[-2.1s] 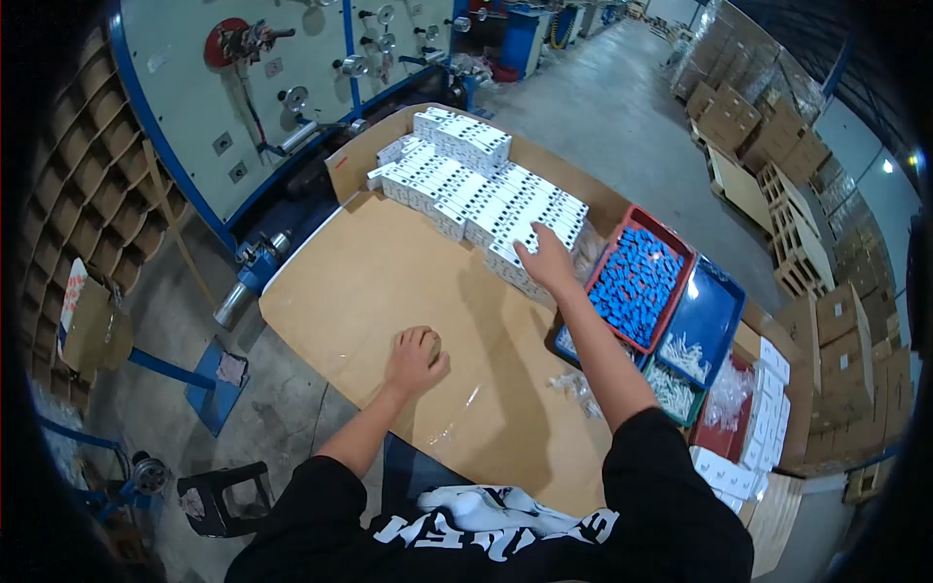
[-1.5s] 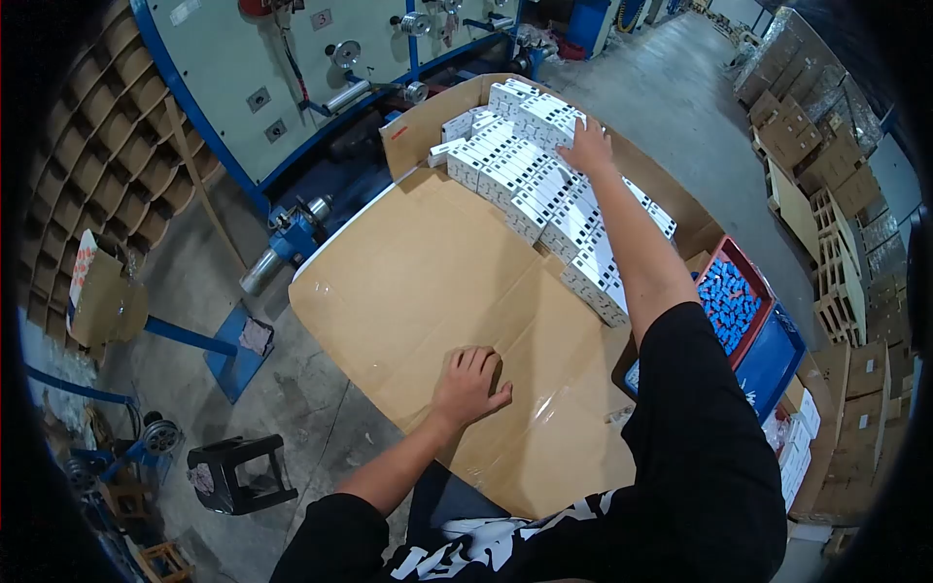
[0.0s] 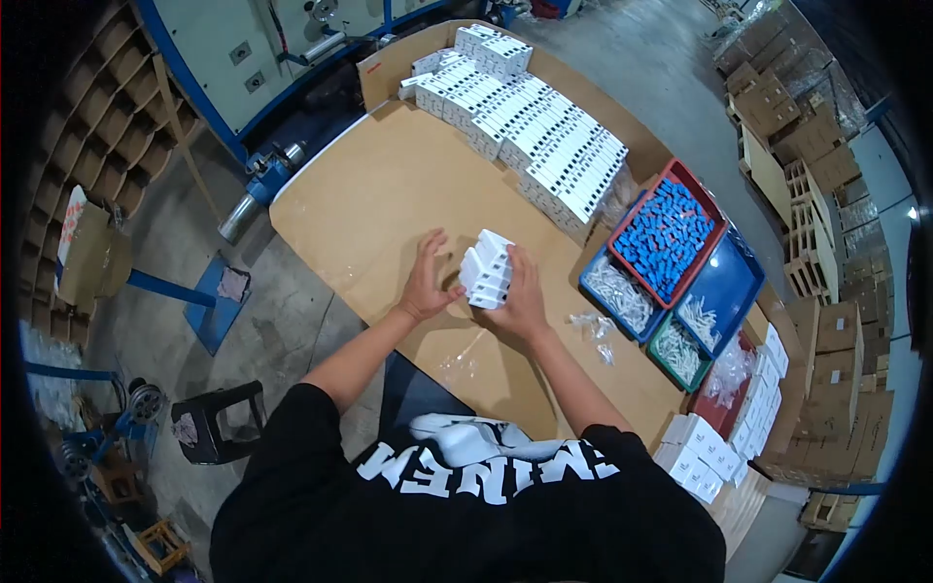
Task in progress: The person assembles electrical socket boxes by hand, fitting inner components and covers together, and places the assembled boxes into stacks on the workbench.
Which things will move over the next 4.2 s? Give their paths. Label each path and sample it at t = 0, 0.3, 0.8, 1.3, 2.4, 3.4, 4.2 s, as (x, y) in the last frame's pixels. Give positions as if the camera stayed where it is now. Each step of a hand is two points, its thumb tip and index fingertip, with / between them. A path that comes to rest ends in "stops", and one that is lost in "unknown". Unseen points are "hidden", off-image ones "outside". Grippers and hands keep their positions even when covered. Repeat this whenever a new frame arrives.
small white box: (493, 251) (503, 289) (489, 315) (549, 349) (565, 381) stops
small white box: (485, 267) (484, 303) (467, 324) (482, 323) stops
stack of small white boxes: (485, 289) (483, 321) (463, 336) (484, 342) (496, 355) stops
left hand: (469, 287)/(444, 234) (500, 330)/(475, 270) (482, 350)/(456, 308) (509, 346)/(490, 308) (563, 366)/(573, 370) (564, 368)/(568, 340) (576, 404)/(573, 341)
right hand: (482, 299)/(512, 249) (486, 335)/(508, 298) (477, 345)/(500, 329) (539, 380)/(566, 332) (574, 401)/(580, 365) (568, 390)/(576, 362) (575, 373)/(548, 371)

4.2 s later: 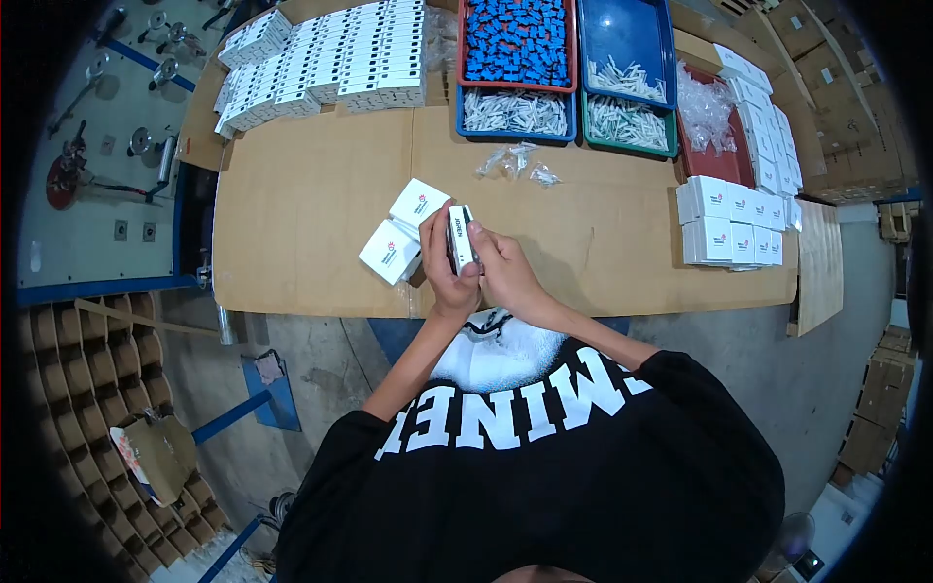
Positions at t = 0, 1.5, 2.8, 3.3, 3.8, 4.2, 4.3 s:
small white box: (459, 240) (477, 252) (456, 264) (468, 261) (456, 262) (467, 255) (468, 256)
white square box lid: (469, 233) (532, 249) (532, 249) (532, 249) (525, 254) (520, 234) (511, 224)
small blue connector: hidden (490, 232) (523, 61) hidden hidden hidden hidden
small clear bag of screws: hidden hidden (456, 257) (488, 241) (496, 180) stops
left hand: (474, 266)/(443, 203) (494, 255)/(485, 227) (462, 270)/(451, 236) (442, 241)/(461, 232) (426, 245)/(457, 232) (435, 235)/(474, 227) (436, 235)/(476, 229)
right hand: (473, 229)/(454, 246) (490, 243)/(490, 226) (508, 69)/(514, 59) (498, 232)/(499, 232) (535, 242)/(552, 228) (538, 213)/(528, 210) (534, 211)/(530, 208)

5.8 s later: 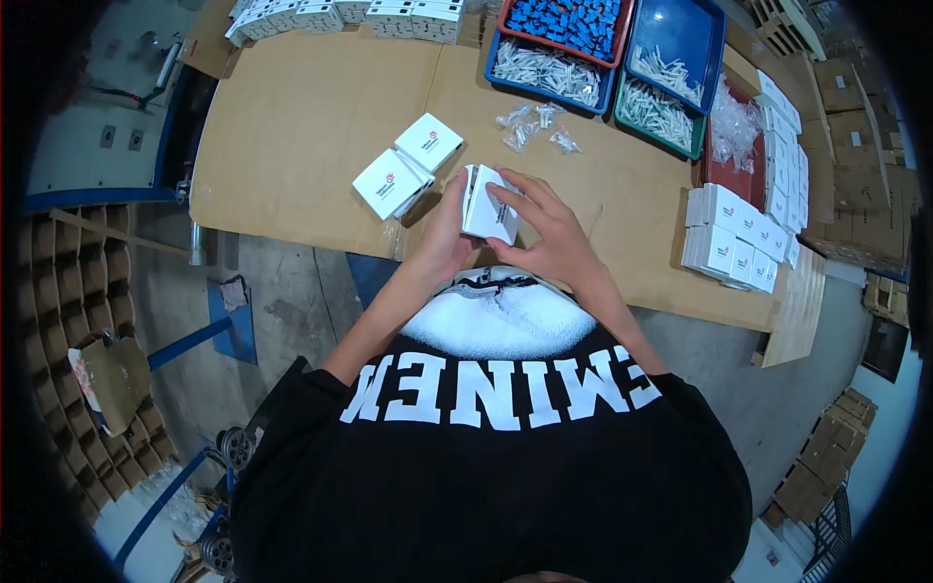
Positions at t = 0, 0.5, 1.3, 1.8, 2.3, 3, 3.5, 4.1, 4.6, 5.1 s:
small white box: (487, 204) (491, 203) (515, 197) (518, 191) (726, 203) (773, 281) (789, 275) (796, 253) stops
small white box: (388, 184) (388, 184) (388, 184) (388, 184) (388, 184) (391, 183) (391, 182) (493, 172) (502, 196) (503, 191)
left hand: (458, 169)/(493, 177) (474, 183)/(491, 188) (512, 208)/(520, 200) (518, 188)/(515, 177) (483, 167)/(478, 145) (396, 205)/(349, 163) (405, 207)/(363, 174) (497, 220)/(464, 136) (480, 163)/(512, 178) (488, 170)/(513, 168)
right hand: (501, 242)/(492, 188) (500, 240)/(489, 188) (547, 155)/(545, 158) (539, 216)/(561, 165) (699, 215)/(734, 207) (769, 276)/(775, 286) (784, 283)/(792, 287) (475, 190)/(503, 135) (497, 227)/(503, 155) (496, 217)/(508, 156)

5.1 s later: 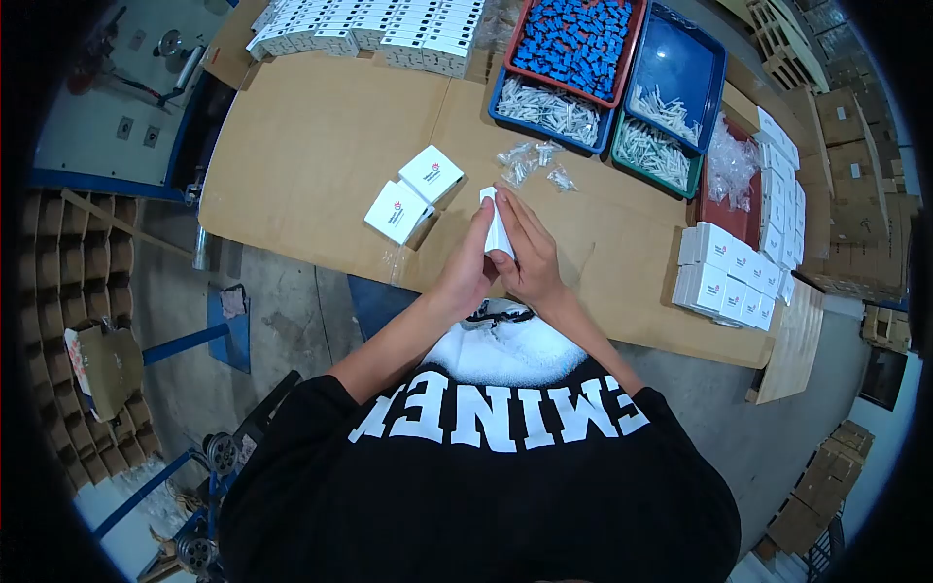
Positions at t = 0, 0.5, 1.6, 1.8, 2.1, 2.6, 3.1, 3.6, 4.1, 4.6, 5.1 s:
small white box: (496, 226) (496, 229) (483, 230) (485, 233) (449, 213) (459, 237) (479, 242) (450, 245) (491, 229) (496, 224) (488, 225)
white square box lid: hidden (507, 224) (573, 226) (573, 226) (573, 226) (573, 226) (573, 226) (569, 228) (576, 226) (580, 221) (572, 202)
small blue connector: hidden hidden (504, 212) (509, 216) (548, 217) (623, 82) hidden hidden hidden hidden hidden
small clear bag of screws: hidden hidden (488, 231) (489, 235) (453, 210) (457, 229) (481, 235) (538, 170) hidden hidden hidden
left hand: (482, 206)/(507, 204) (484, 209)/(510, 213) (491, 246)/(501, 199) (493, 253)/(506, 213) (458, 232)/(457, 187) (467, 249)/(466, 210) (469, 221)/(489, 212) (430, 220)/(454, 214) (464, 199)/(503, 198) (465, 193)/(507, 197) (456, 192)/(501, 203)
right hand: (486, 251)/(501, 194) (512, 250)/(509, 199) (499, 223)/(500, 217) (499, 224)/(499, 219) (542, 220)/(549, 207) (617, 73)/(644, 65) (486, 252)/(486, 250) (572, 222)/(597, 222) (593, 205)/(555, 194) (616, 189)/(562, 180) (605, 185)/(555, 169)

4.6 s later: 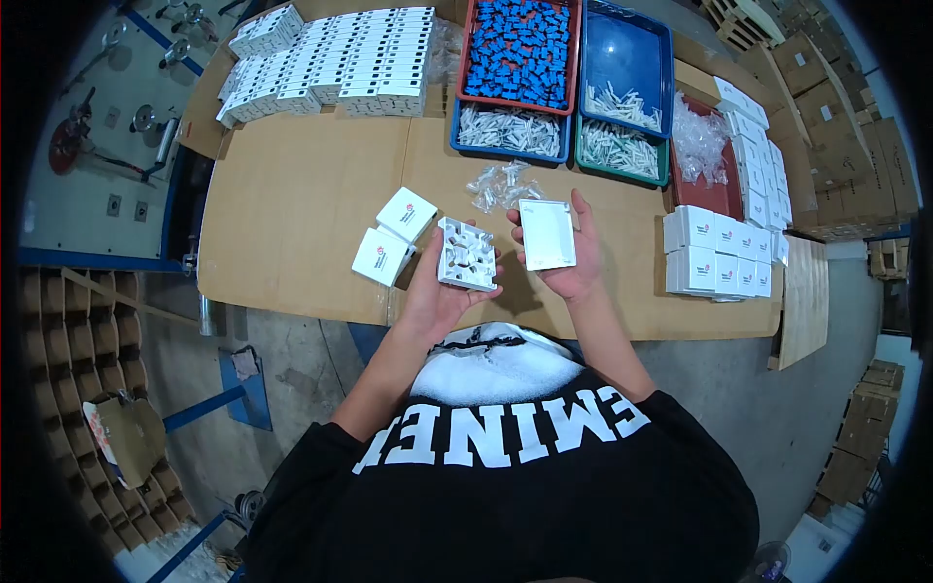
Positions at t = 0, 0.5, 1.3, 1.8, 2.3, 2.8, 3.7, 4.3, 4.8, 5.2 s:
small white box: (468, 254) (461, 256) (461, 254) (465, 260) (473, 265) (495, 255) (480, 265) (764, 244) (766, 240) (767, 237)
white square box lid: (547, 235) (536, 218) (469, 254) hidden hidden hidden hidden hidden hidden hidden
left hand: (434, 230)/(475, 225) (426, 231)/(471, 232) (435, 235)/(467, 234) (438, 239)/(468, 236) (473, 273)/(472, 249) (490, 270)/(495, 249) (490, 261)/(482, 252) (480, 524)/(577, 500) outside (404, 265)/(405, 255)
right hand: (577, 195)/(522, 199) (566, 194)/(516, 189) (456, 293)/(460, 229) (456, 300)/(454, 235) (487, 240)/(480, 217) (518, 216)/(516, 225) (504, 290)/(509, 234) (750, 237)/(771, 243) (757, 245)/(768, 250) (765, 227)/(777, 225)

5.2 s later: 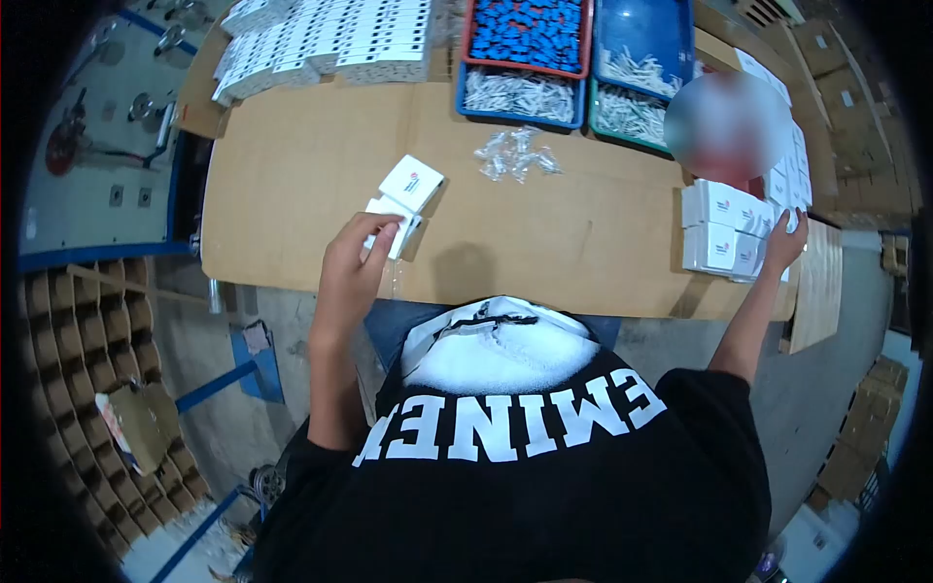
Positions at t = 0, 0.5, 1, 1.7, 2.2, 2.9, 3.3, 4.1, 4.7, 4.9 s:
small white box: (411, 184) (414, 178) (494, 192) (479, 216) (477, 221) (455, 200) (453, 203) (461, 216) (443, 226) (422, 221)
left hand: (403, 240)/(405, 230) (422, 210)/(385, 159) (505, 247)/(467, 168) (457, 192)/(491, 192) (458, 197)/(489, 195) (451, 198)/(437, 168) (450, 202)/(433, 170) (487, 243)/(435, 166) (438, 250)/(423, 185) (410, 240)/(410, 175)
right hand: (788, 210)/(799, 208) (562, 187)/(562, 170) (481, 207)/(503, 161) (472, 246)/(473, 190) (481, 239)/(475, 192) (475, 234)/(465, 190) (478, 236)/(464, 194) (467, 208)/(451, 195) (460, 220)/(440, 238) (481, 206)/(449, 221)

